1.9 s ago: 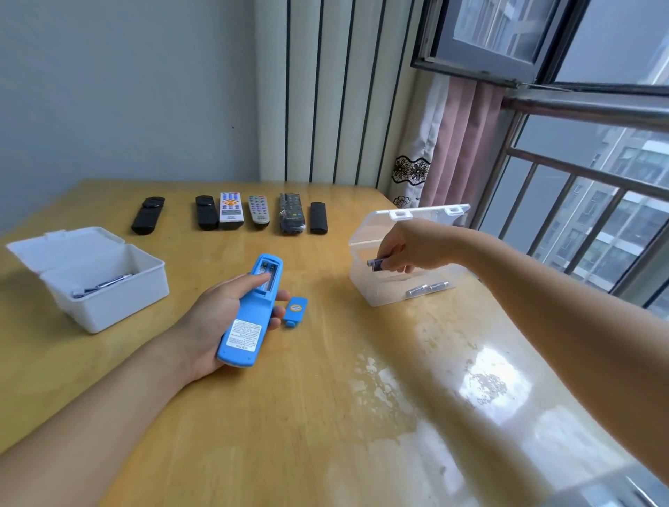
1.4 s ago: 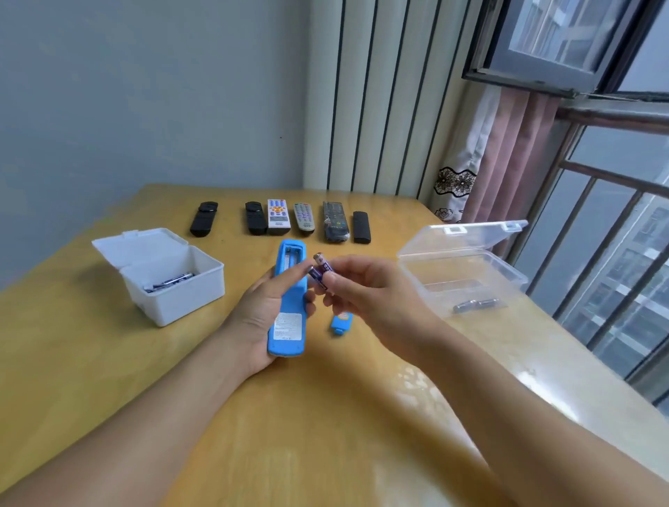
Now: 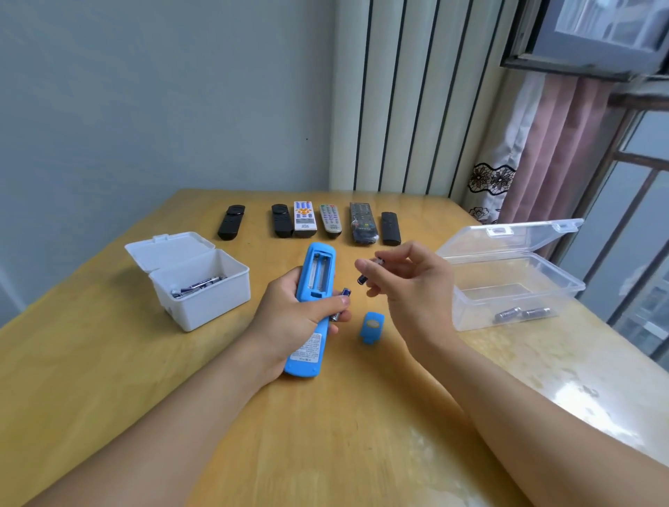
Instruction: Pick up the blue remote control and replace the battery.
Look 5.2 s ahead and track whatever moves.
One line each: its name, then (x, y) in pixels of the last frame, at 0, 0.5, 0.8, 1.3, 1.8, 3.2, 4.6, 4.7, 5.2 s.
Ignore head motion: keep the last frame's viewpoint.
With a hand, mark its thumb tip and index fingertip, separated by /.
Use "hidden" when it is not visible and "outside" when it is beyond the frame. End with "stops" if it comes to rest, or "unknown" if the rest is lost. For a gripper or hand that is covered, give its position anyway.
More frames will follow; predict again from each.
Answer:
blue remote control: (313, 309) (328, 315) (331, 314) (324, 308) (332, 312) (319, 305) (331, 315) (330, 316) (316, 318)
purple and silver battery: (369, 271) (340, 278) (341, 279) (331, 271) (338, 274) (309, 266) (331, 274) (331, 274) (321, 276)
purple and silver battery: (341, 303) (358, 306) (359, 305) (360, 304) (362, 302) (345, 289) (341, 279) (340, 279) (329, 278)
left hand: (352, 298)/(337, 276) (362, 308)/(353, 286) (362, 311)/(358, 282) (352, 298)/(348, 274) (367, 306)/(361, 275) (352, 281)/(341, 265) (345, 281)/(352, 281) (342, 281)/(350, 277) (328, 287)/(338, 279)
right hand: (358, 264)/(378, 263) (347, 267)/(353, 257) (341, 270)/(354, 267) (337, 275)/(338, 248) (339, 271)/(337, 266) (342, 271)/(343, 250) (351, 291)/(340, 267) (350, 288)/(340, 267) (358, 347)/(371, 309)

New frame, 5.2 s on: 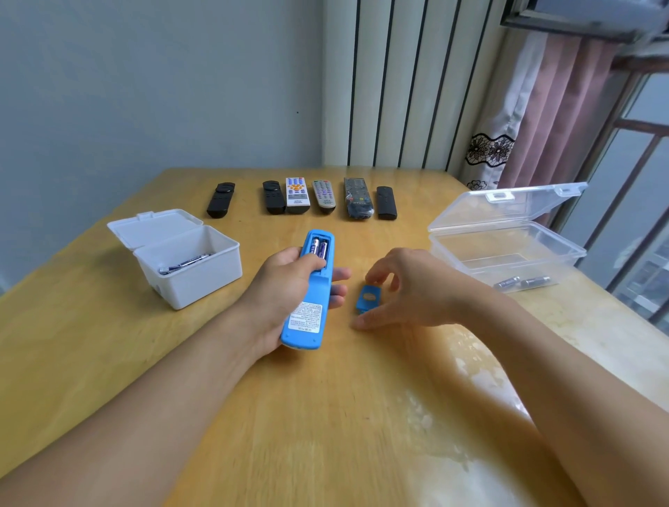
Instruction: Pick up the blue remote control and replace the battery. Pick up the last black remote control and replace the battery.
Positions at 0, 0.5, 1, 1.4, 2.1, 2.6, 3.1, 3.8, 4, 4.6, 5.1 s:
blue remote control: (310, 291) (321, 300) (327, 302) (327, 298) (349, 236) (252, 190) (245, 197) stops
blue battery cover: (368, 299) (364, 244) (338, 257) (338, 258) (357, 214) hidden hidden hidden hidden hidden hidden
purple and silver battery: (315, 248) (326, 256) hidden hidden hidden hidden hidden hidden hidden hidden hidden
purple and silver battery: (323, 250) (334, 258) hidden hidden hidden hidden hidden hidden hidden hidden hidden
left hand: (322, 259)/(332, 251) (333, 271)/(344, 263) (326, 249)/(347, 267) (328, 248)/(343, 264) (322, 225)/(340, 234) (261, 234)/(276, 241) (273, 230)/(289, 244) (279, 230)/(294, 244) (280, 230)/(295, 242) (280, 230)/(299, 243) (260, 230)/(273, 249)
right hand: (354, 319)/(367, 282) (351, 266)/(364, 228) (331, 277)/(335, 249) (328, 277)/(331, 251) (362, 203)/(363, 202) (258, 208)/(253, 201) (246, 213)/(246, 198) (267, 205)/(265, 207) (272, 203)/(270, 207) (278, 201)/(264, 196) (209, 211)/(211, 205)

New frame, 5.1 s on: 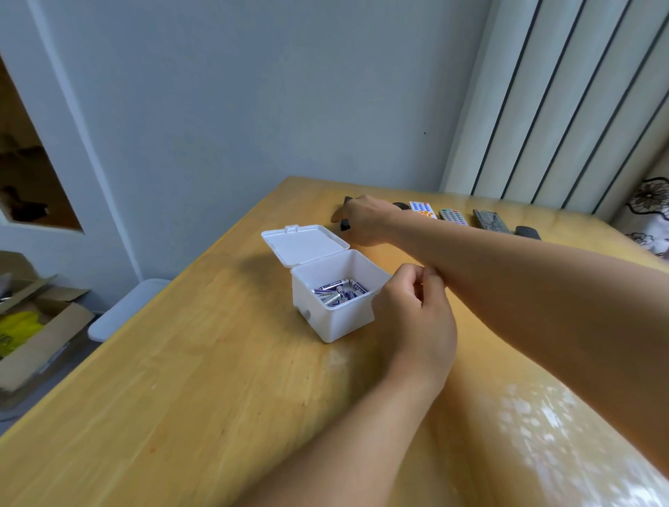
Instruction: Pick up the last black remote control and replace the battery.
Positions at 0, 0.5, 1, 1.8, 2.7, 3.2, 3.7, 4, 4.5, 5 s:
slim black remote control: (346, 214) (351, 189) (501, 350) (496, 337) (478, 338) (485, 334) (506, 346) (510, 354) (497, 353) (455, 337)
black battery cover: hidden hidden (546, 320) (538, 311) (541, 315) (537, 382) stops
purple and silver battery: hidden hidden hidden hidden (507, 292) (510, 289) (532, 292) (536, 300) (534, 307) (431, 247)
purple and silver battery: hidden hidden hidden hidden hidden (526, 295) (546, 301) (551, 309) (539, 313) (473, 292)
left hand: (426, 270)/(439, 295) (433, 275)/(446, 299) (544, 316)/(576, 349) (530, 328)/(544, 327) (512, 291)/(516, 323) (505, 309)/(518, 317) (535, 313)/(530, 328) (541, 321)/(534, 335) (544, 316)/(521, 330) (476, 300)/(476, 311)
right hand: (340, 229)/(338, 222) (369, 187)/(358, 187) (538, 291)/(529, 288) (539, 302)/(536, 276) (553, 289)/(563, 278) (559, 295)/(557, 283) (556, 294)/(544, 274) (563, 291)/(546, 288) (556, 284)/(566, 297) (444, 235)/(449, 237)

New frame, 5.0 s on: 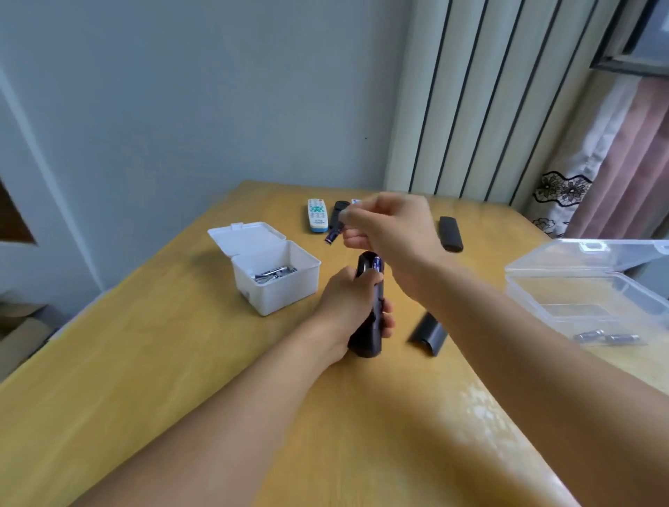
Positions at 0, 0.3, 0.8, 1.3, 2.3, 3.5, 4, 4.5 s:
slim black remote control: (369, 305) (367, 306) (387, 310) (388, 317) (394, 317) (393, 322) (391, 317) (380, 303)
purple and silver battery: (336, 232) (263, 273) hidden hidden hidden hidden hidden hidden
purple and silver battery: (376, 267) (372, 265) (408, 273) (411, 284) (417, 289) (422, 295) (418, 290) (406, 268)
left hand: (378, 272)/(380, 282) (373, 275)/(379, 285) (390, 278)/(410, 296) (394, 285)/(408, 304) (401, 284)/(412, 311) (405, 290)/(412, 317) (400, 284)/(409, 312) (379, 275)/(397, 295)
right hand: (345, 222)/(348, 223) (314, 218)/(317, 226) (411, 290)/(409, 279) (405, 288)/(416, 285) (420, 290)/(411, 282) (420, 299)/(424, 294) (417, 295)/(407, 294) (408, 262)/(403, 259)

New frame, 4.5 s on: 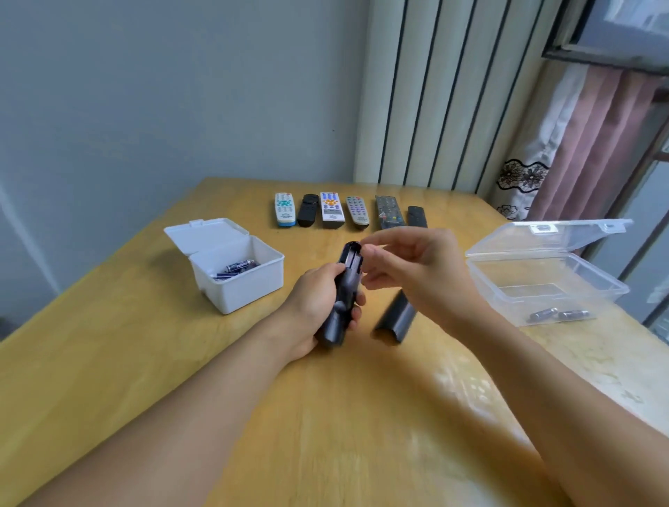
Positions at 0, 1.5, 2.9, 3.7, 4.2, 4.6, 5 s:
slim black remote control: (343, 294) (371, 299) (370, 301) (367, 308) (364, 312) stops
purple and silver battery: (544, 314) hidden (534, 266) (391, 259) (383, 260) (371, 262) (378, 261)
purple and silver battery: (573, 315) hidden (544, 267) (421, 253) (420, 262) (419, 269) (419, 275)
left hand: (341, 265)/(360, 284) (374, 268)/(401, 276) (372, 271)/(396, 278) (371, 269)/(392, 280) (380, 266)/(387, 291) (372, 263)/(383, 288) (379, 266)/(386, 293)
right hand: (367, 250)/(363, 248) (527, 319)/(562, 313) (512, 274)/(520, 267) (395, 245)/(408, 248) (386, 244)/(396, 246) (377, 254)/(374, 245) (400, 248)/(382, 263)

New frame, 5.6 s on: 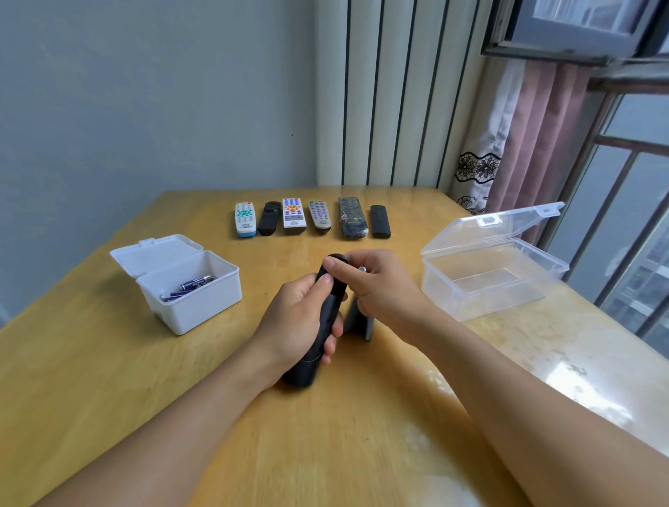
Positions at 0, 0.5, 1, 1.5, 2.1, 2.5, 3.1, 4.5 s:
slim black remote control: (320, 320) (305, 306) (313, 298) (320, 296) (320, 308) (320, 316) (306, 316) (324, 309)
black battery cover: (360, 319) (360, 319) (360, 319) (360, 319) (360, 319) (360, 319) (361, 304) (347, 271)
purple and silver battery: (317, 262) (305, 258) (320, 247) (336, 248) (331, 256) (329, 267) (310, 270) hidden
purple and silver battery: (363, 271) (355, 262) (332, 268) (342, 256) (340, 261) (338, 268) (319, 272) hidden
left hand: (331, 273)/(342, 298) (308, 262)/(322, 283) (356, 283)/(332, 264) (344, 274)/(343, 274) (341, 275)/(344, 282) (337, 276)/(344, 297) (319, 280)/(331, 294) (323, 265)/(353, 289)
right hand: (328, 257)/(333, 283) (348, 267)/(336, 265) (331, 274)/(331, 271) (333, 267)/(339, 275) (330, 268)/(342, 265) (330, 263)/(335, 277) (343, 326)/(354, 266) (346, 267)/(350, 241)

